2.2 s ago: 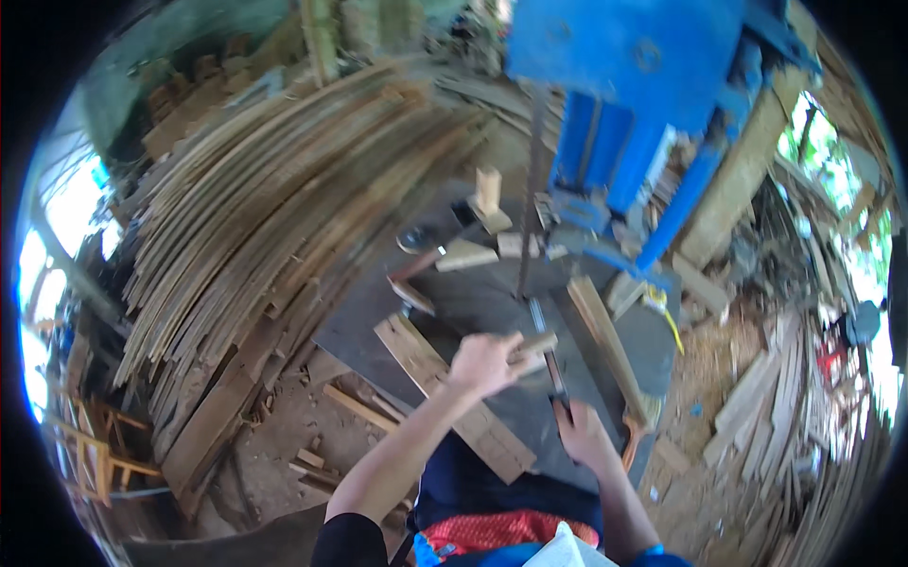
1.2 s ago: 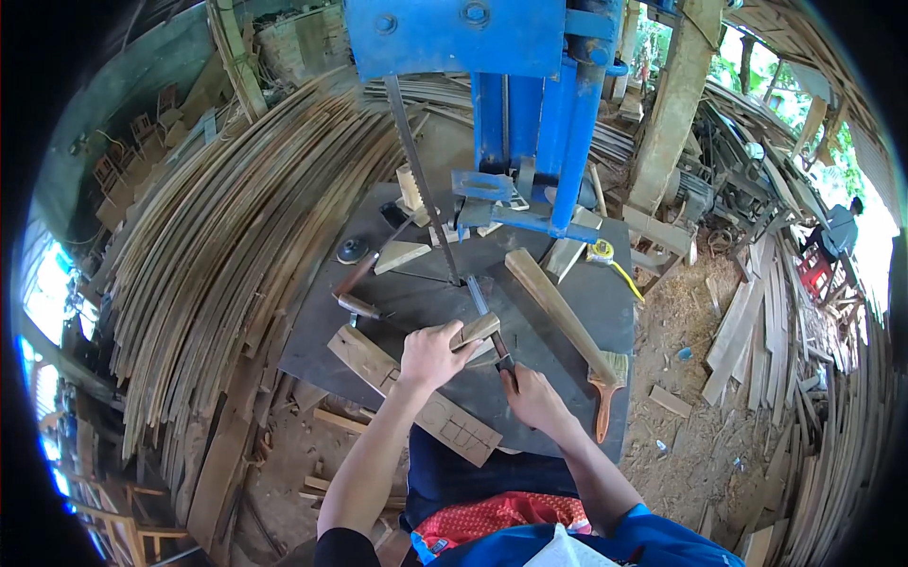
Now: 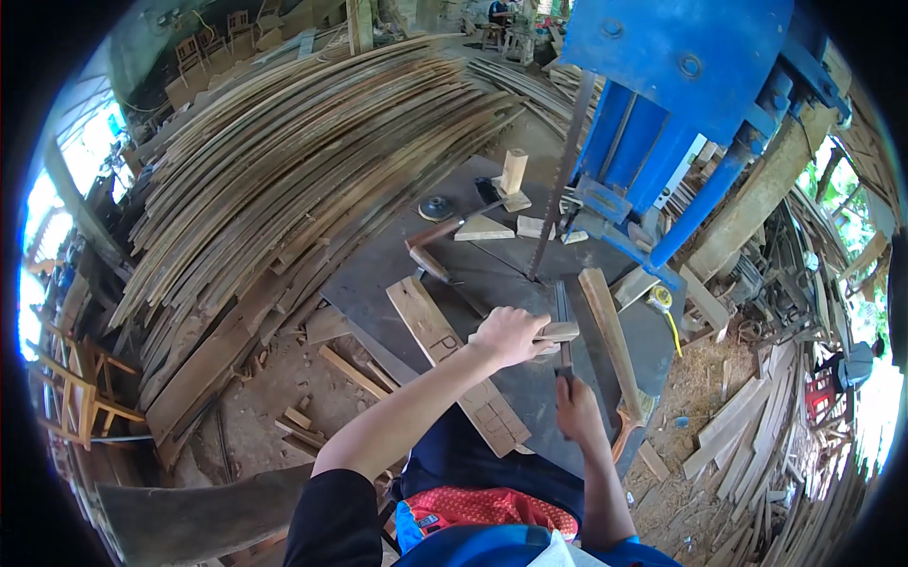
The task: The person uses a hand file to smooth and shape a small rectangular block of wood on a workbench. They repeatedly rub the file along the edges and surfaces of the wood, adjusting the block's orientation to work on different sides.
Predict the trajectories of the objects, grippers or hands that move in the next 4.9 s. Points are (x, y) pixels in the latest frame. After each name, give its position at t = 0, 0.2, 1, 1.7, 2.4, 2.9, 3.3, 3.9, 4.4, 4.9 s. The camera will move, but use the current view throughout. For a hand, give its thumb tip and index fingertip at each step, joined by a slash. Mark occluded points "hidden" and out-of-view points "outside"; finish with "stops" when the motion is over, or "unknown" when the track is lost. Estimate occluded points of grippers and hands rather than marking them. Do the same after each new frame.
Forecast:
metal hand file with black handle: (565, 347) (566, 358) (563, 355) (551, 353) (551, 360) (560, 336) (564, 393) (560, 350) (574, 347) (574, 352)
small rectangular wood block: (550, 333) (549, 323) (545, 321) (534, 306) (533, 304) (545, 317) (536, 300) (517, 301) (542, 327) (545, 324)
left hand: (553, 345)/(540, 325) (552, 338)/(537, 318) (546, 332)/(532, 315) (540, 322)/(519, 301) (539, 319)/(517, 295) (548, 336)/(528, 307) (542, 317)/(514, 295) (527, 317)/(493, 303) (548, 341)/(528, 320) (551, 339)/(531, 318)
right hand: (561, 378)/(562, 390) (567, 395)/(570, 407) (558, 387)/(558, 395) (547, 384)/(549, 400) (546, 388)/(541, 403) (551, 363)/(548, 383) (565, 441)/(569, 453) (559, 399)/(563, 412) (574, 389)/(577, 399) (574, 392)/(578, 408)

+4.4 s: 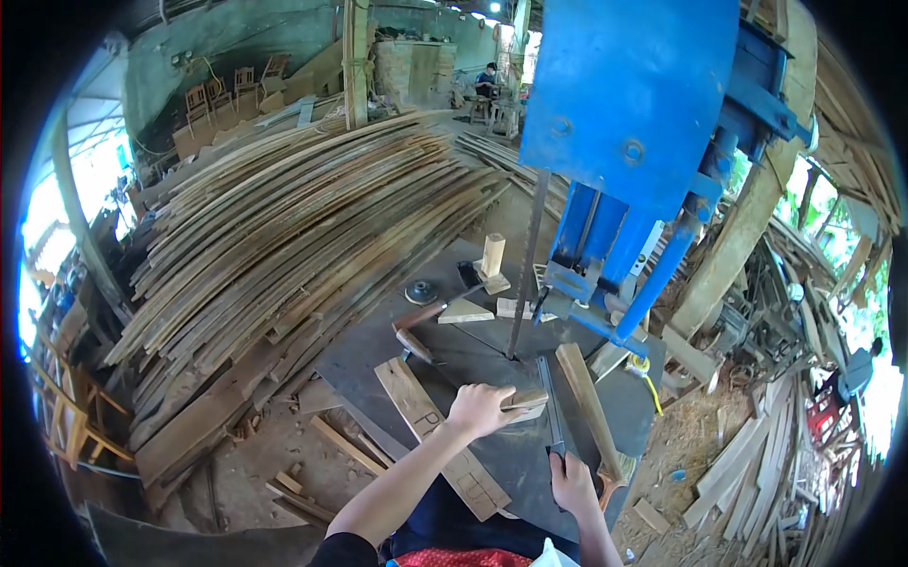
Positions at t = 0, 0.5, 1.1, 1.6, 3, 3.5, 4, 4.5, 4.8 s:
metal hand file with black handle: (553, 417) (555, 422) (545, 411) (545, 405) (550, 401) (543, 401) (554, 409) (549, 415) (547, 436)
small rectangular wood block: (522, 400) (524, 398) (510, 385) (510, 391) (517, 388) (511, 387) (534, 398) stops
left hand: (527, 412)/(509, 394) (530, 411)/(511, 392) (516, 401)/(492, 385) (520, 405)/(492, 392) (524, 400)/(500, 386) (515, 403)/(493, 384) (540, 410)/(519, 394) stops
right hand: (554, 456)/(558, 464) (556, 458)/(561, 473) (546, 449)/(550, 466) (544, 455)/(551, 459) (548, 433)/(552, 452) (547, 446)/(551, 455) (554, 441)/(559, 453) (550, 440)/(554, 454) (547, 470)/(553, 482)

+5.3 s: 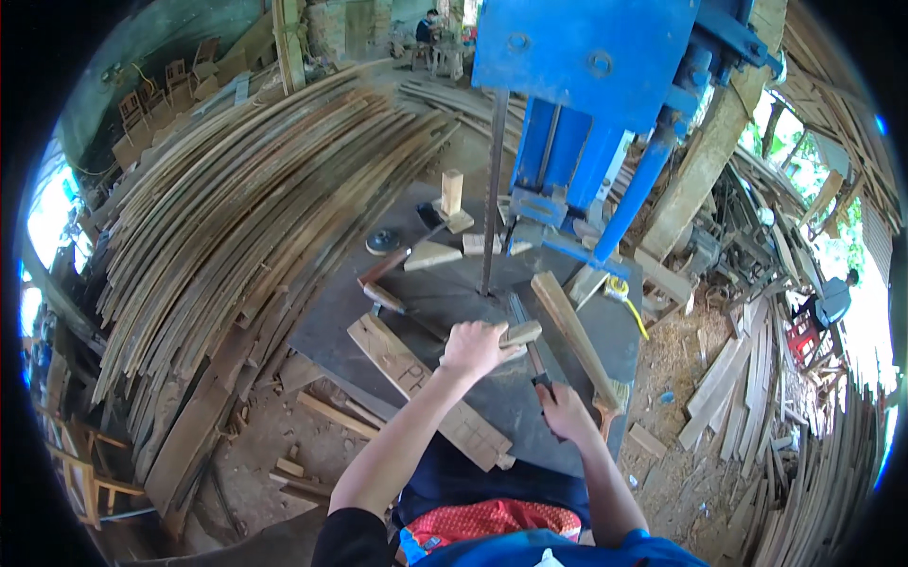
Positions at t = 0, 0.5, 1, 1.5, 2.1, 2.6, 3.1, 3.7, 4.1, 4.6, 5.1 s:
metal hand file with black handle: (533, 356) (533, 356) (533, 350) (534, 353) (536, 357) (534, 354) (538, 368) (540, 353) (537, 350) (514, 344) (514, 346)
left hand: (521, 350)/(500, 334) (522, 346)/(501, 329) (520, 347)/(501, 335) (522, 348)/(500, 336) (523, 352)/(501, 340) (525, 349)/(500, 337) (524, 348)/(502, 332) (532, 354)/(508, 341) (530, 354)/(507, 340) (505, 345)/(483, 334) (507, 348)/(480, 336)
right hand: (538, 390)/(545, 401) (537, 392)/(543, 403) (536, 385)/(543, 398) (537, 383)/(543, 396) (538, 382)/(545, 397) (537, 387)/(545, 399) (541, 402)/(547, 413) (541, 381)/(544, 394) (539, 380)/(546, 390) (519, 372)/(526, 384) (515, 374)/(521, 384)

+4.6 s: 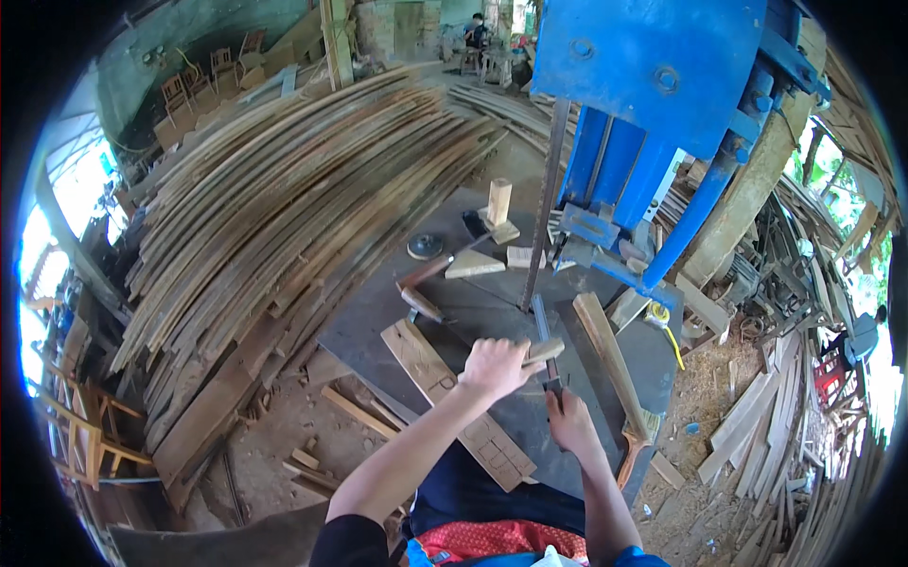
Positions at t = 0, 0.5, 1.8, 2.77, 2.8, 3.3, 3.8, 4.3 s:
metal hand file with black handle: (550, 364) (550, 367) (562, 394) (566, 371) (565, 367) (564, 367) (567, 385) (570, 387)
right hand: (552, 394)/(558, 406) (548, 395)/(552, 406) (563, 421)/(565, 434) (568, 404)/(570, 418) (567, 396)/(568, 409) (563, 394)/(567, 407) (567, 422)/(571, 436) (570, 424)/(575, 439)

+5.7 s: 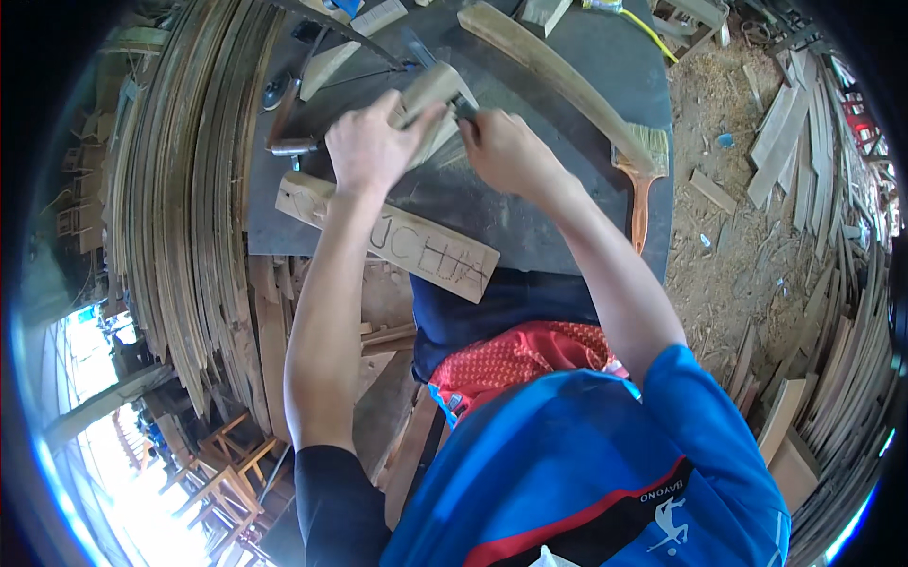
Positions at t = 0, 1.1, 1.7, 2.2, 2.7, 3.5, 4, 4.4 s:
metal hand file with black handle: (451, 94) (459, 127) (452, 114) (459, 137) (459, 117) (450, 110) (462, 100) (473, 96)
small rectangular wood block: (424, 94) (407, 90) (423, 99) (425, 100) (430, 97) (427, 99) (439, 84) (458, 92)
left hand: (446, 110)/(395, 115) (425, 93)/(387, 94) (446, 112)/(408, 90) (439, 106)/(405, 85) (448, 105)/(413, 84) (443, 102)/(413, 91) (450, 89)/(425, 77) (471, 100)/(447, 80)
right hand: (469, 138)/(486, 153) (494, 189)/(506, 195) (460, 154)/(473, 162) (470, 188)/(482, 195) (469, 159)/(478, 162) (466, 149)/(480, 163) (476, 141)/(497, 153) (497, 145)/(518, 158)

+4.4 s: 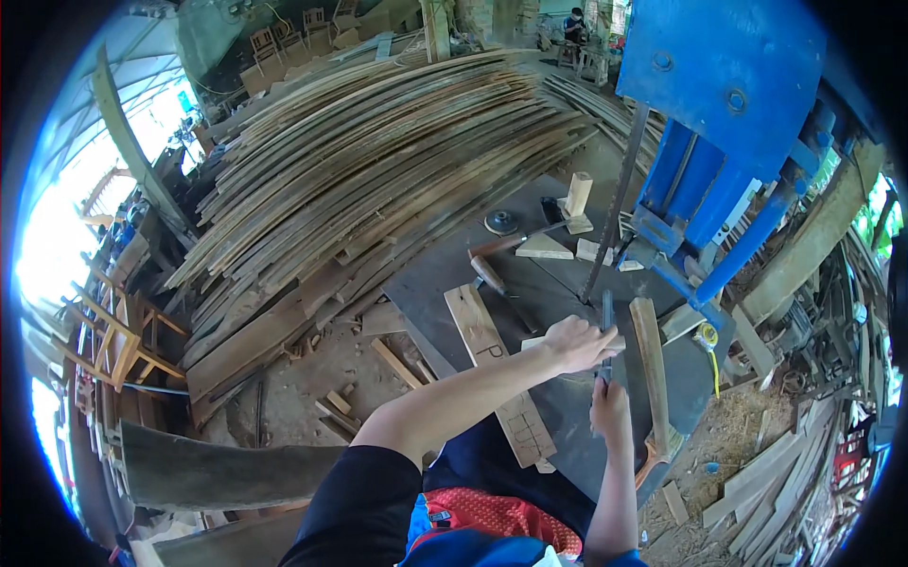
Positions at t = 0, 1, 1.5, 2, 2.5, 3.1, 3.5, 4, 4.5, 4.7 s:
metal hand file with black handle: (607, 350) (605, 367) (602, 365) (605, 367) (599, 382) (610, 398) (601, 368) (604, 391) (609, 361) (605, 374)
small rectangular wood block: (606, 343) (604, 337) (603, 329) (607, 336) (607, 336) (613, 342) (604, 324) (609, 338) (611, 344) (609, 329)
right hand: (597, 387)/(598, 402) (600, 398)/(602, 413) (596, 394)/(598, 408) (596, 401)/(599, 418) (587, 417)/(590, 431) (599, 436)/(601, 452) (591, 400)/(592, 416) (596, 426)/(596, 441) (600, 388)/(600, 402) (596, 404)/(598, 419)

